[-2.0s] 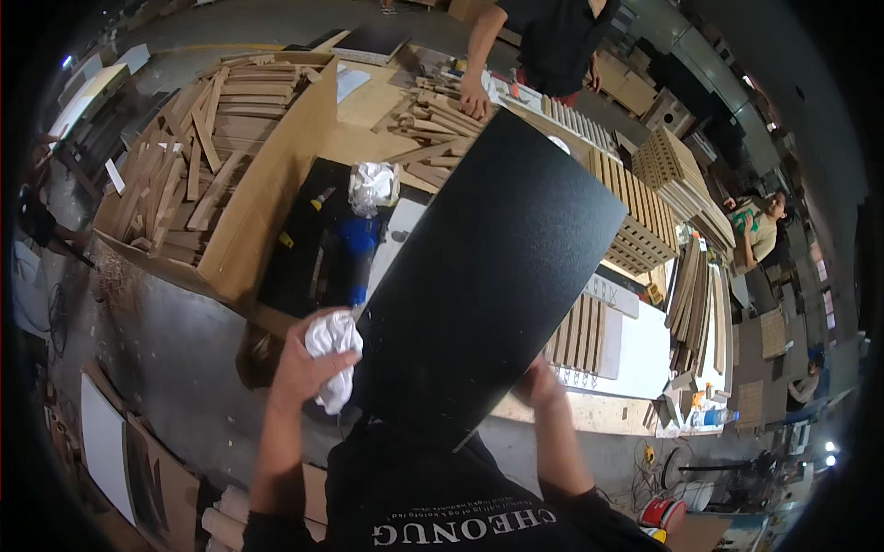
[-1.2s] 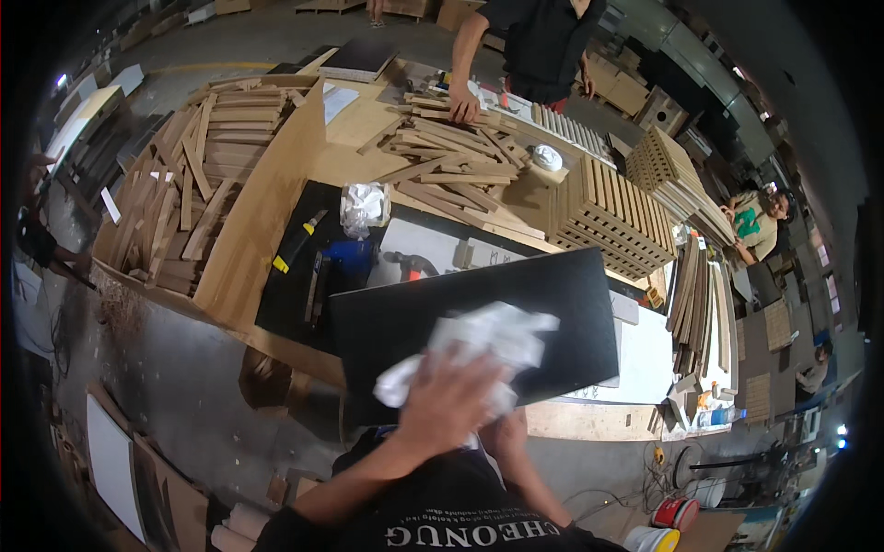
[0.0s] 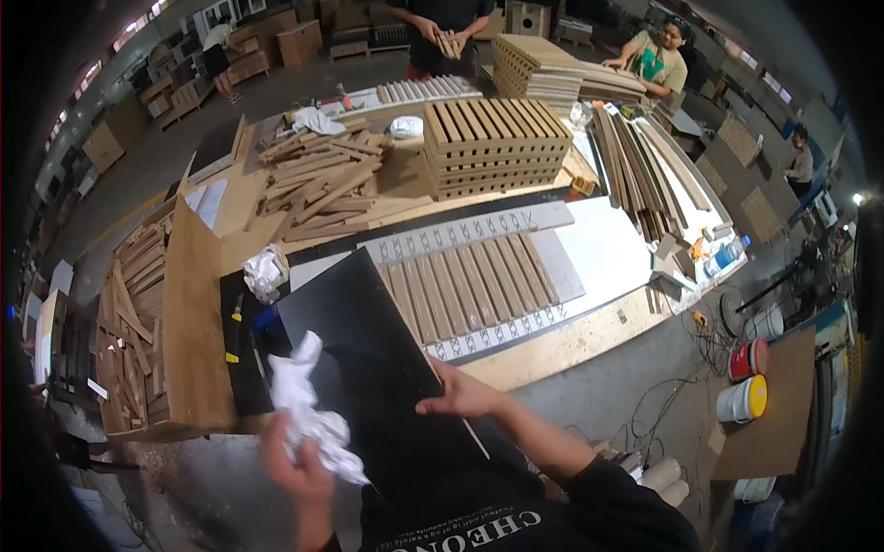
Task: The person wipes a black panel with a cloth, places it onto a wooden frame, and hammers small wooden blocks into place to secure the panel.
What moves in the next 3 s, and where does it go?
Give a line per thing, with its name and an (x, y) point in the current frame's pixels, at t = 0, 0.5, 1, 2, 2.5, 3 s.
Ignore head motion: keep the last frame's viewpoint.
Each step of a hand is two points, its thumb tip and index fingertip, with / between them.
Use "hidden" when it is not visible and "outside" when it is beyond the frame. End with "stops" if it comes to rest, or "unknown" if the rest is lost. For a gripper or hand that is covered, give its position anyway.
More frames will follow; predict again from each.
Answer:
black rectangular panel: (380, 373) (354, 384) (377, 359) (471, 310) (471, 317) (485, 340)
white wiping cloth: (309, 411) (349, 348) (302, 401) (515, 273) (369, 141) (497, 246)
left hand: (310, 443)/(291, 415) (387, 376)/(368, 336) (289, 373)/(285, 357) (573, 306)/(550, 255) (411, 113)/(413, 111) (526, 270)/(550, 209)
right hand: (416, 407)/(407, 359) (425, 440)/(399, 394) (448, 416)/(430, 360) (544, 392)/(534, 373) (549, 401)/(535, 371) (526, 375)/(523, 332)

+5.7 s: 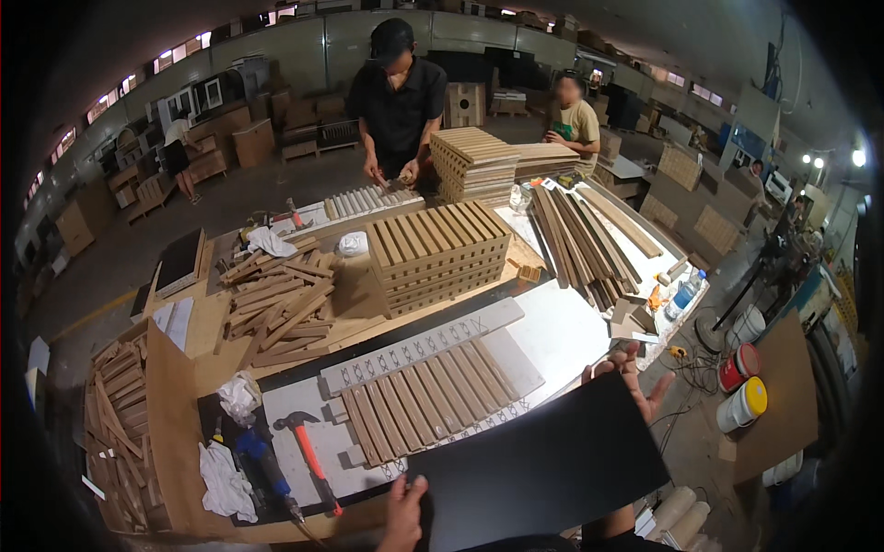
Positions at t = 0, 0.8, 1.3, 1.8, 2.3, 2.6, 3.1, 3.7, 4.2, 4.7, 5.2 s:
black rectangular panel: (539, 466) (526, 415) (507, 415) (442, 406) (435, 407) (431, 412) (449, 404) (495, 410) (485, 392) (425, 420) (425, 411)
left hand: (424, 480)/(421, 472) (446, 441)/(445, 427) (440, 464)/(417, 456) (380, 447)/(357, 445) (379, 448)/(356, 445) (369, 451)/(351, 448) (366, 479)/(349, 470) (365, 543)/(355, 538) (355, 500)/(350, 498) (332, 460)/(328, 460) (347, 436)/(343, 441)
right hand: (662, 369)/(641, 345) (571, 372)/(583, 371) (568, 367)/(564, 357) (511, 368)/(512, 348) (503, 369)/(502, 351) (502, 374)/(499, 360) (499, 375)/(498, 373) (492, 360)/(494, 358) (494, 364)/(495, 361) (486, 365)/(487, 360) (502, 392)/(503, 389)

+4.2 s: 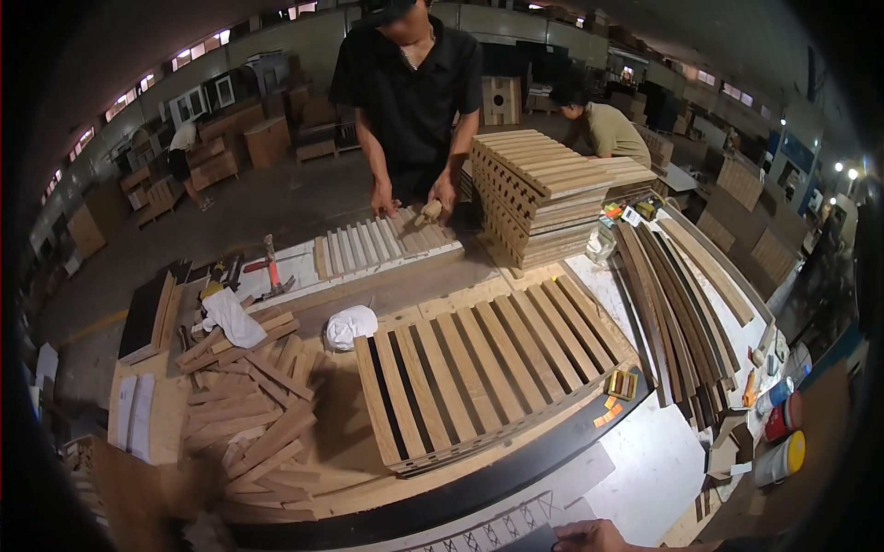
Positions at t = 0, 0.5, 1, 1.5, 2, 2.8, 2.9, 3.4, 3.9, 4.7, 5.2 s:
black rectangular panel: (532, 542) outside outside outside outside outside outside outside outside outside outside
right hand: (556, 547)/(556, 536) (543, 534)/(543, 521) (556, 549)/(558, 541) outside/(572, 540) outside outside outside (560, 546)/(559, 525) (578, 527)/(574, 511) outside outside

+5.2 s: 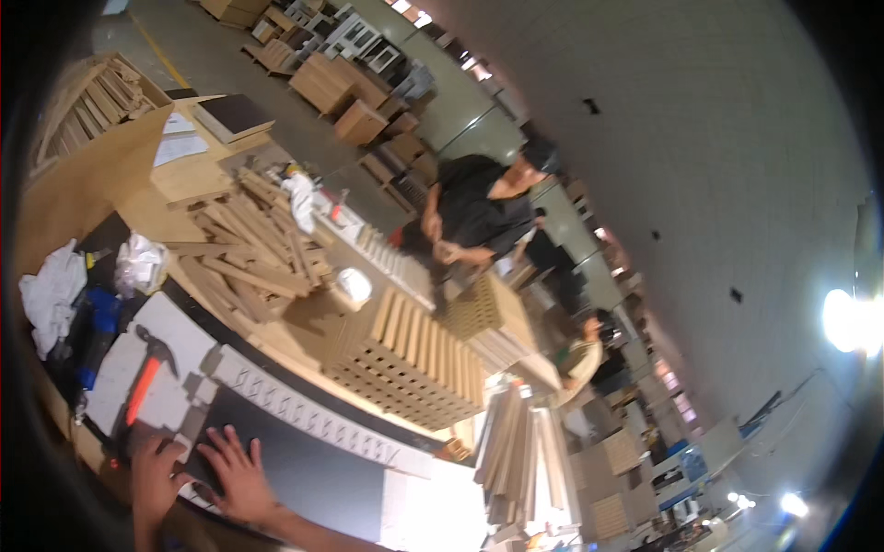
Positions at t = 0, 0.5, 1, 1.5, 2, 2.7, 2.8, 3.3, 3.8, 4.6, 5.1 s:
claw hammer with orange handle: (141, 389) (154, 378) (157, 420) (171, 453) (179, 443) (205, 413) (196, 419) (259, 388) (199, 418) (193, 428) (206, 440)
left hand: (196, 479)/(181, 447) (142, 392)/(138, 375) (156, 428)/(159, 424) (167, 471)/(174, 458) (170, 459)/(180, 440) (191, 431)/(207, 396) (185, 436)/(201, 408) (247, 404)/(271, 373) (184, 431)/(208, 408) (181, 442)/(205, 417) (183, 446)/(224, 434)
right hand: (212, 485)/(205, 440) (217, 478)/(216, 440) (226, 455)/(234, 434) (225, 510)/(222, 490) (245, 477)/(274, 440) (248, 483)/(283, 438) (247, 483)/(283, 438) (239, 484)/(276, 436) (257, 484)/(295, 443) (263, 488)/(300, 446) (260, 488)/(285, 449)

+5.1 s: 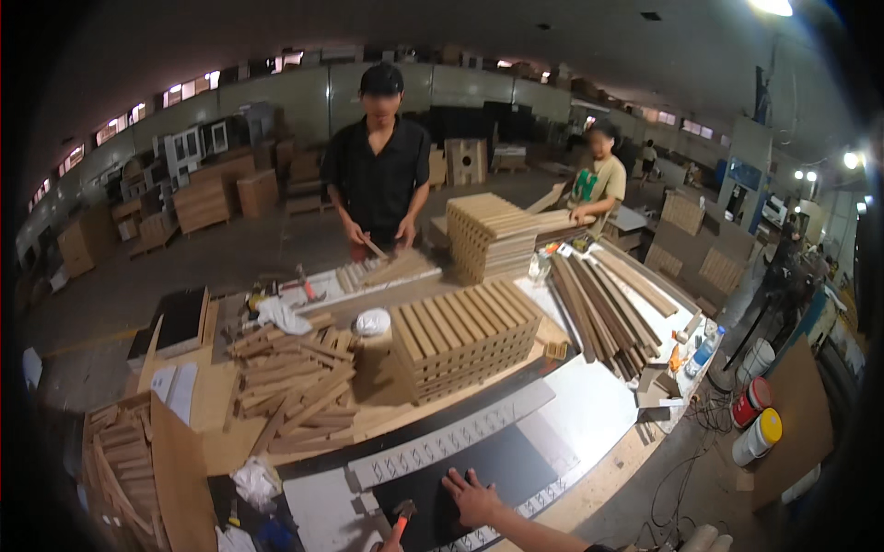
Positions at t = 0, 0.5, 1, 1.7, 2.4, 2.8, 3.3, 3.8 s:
claw hammer with orange handle: (398, 531) hidden hidden (449, 548) (472, 537) (514, 505) (514, 457) (491, 438)
left hand: (393, 548)/(401, 518) (391, 551)/(398, 520) (411, 539)/(421, 513) outside/(445, 538) (482, 549)/(467, 529) (520, 523)/(511, 500) (518, 477)/(517, 449) (494, 452)/(490, 427)
right hand: (458, 516)/(444, 477) (448, 518)/(440, 475) (445, 520)/(439, 464) (501, 483)/(477, 448) (526, 461)/(522, 441) (522, 465)/(522, 455) stops

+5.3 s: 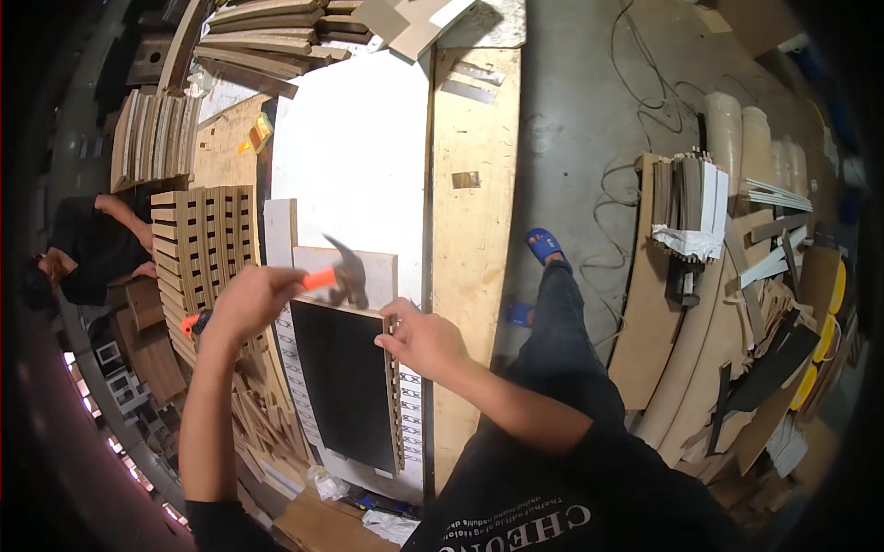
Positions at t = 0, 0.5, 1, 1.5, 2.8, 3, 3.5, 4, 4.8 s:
black rectangular panel: (343, 384) (343, 389) (348, 387) (350, 387) (361, 381) (352, 393) (344, 406) (343, 395) (358, 369)
claw hammer with orange handle: (283, 290) (290, 293) (263, 271) (260, 284) (378, 496) stops
left hand: (292, 280)/(295, 270) (300, 286)/(307, 276) (273, 277)/(279, 266) (269, 284)/(274, 277) (366, 435)/(364, 433) (363, 435)/(366, 436) (363, 436)/(367, 436) (357, 430)/(361, 431) (371, 444)/(378, 441)
right hand: (382, 338)/(391, 316) (384, 346)/(392, 324) (386, 346)/(387, 323) (386, 346)/(387, 325) (353, 251)/(361, 237) (351, 243)/(361, 234) (350, 233)/(360, 222) (345, 238)/(352, 232) (353, 273)/(336, 257)

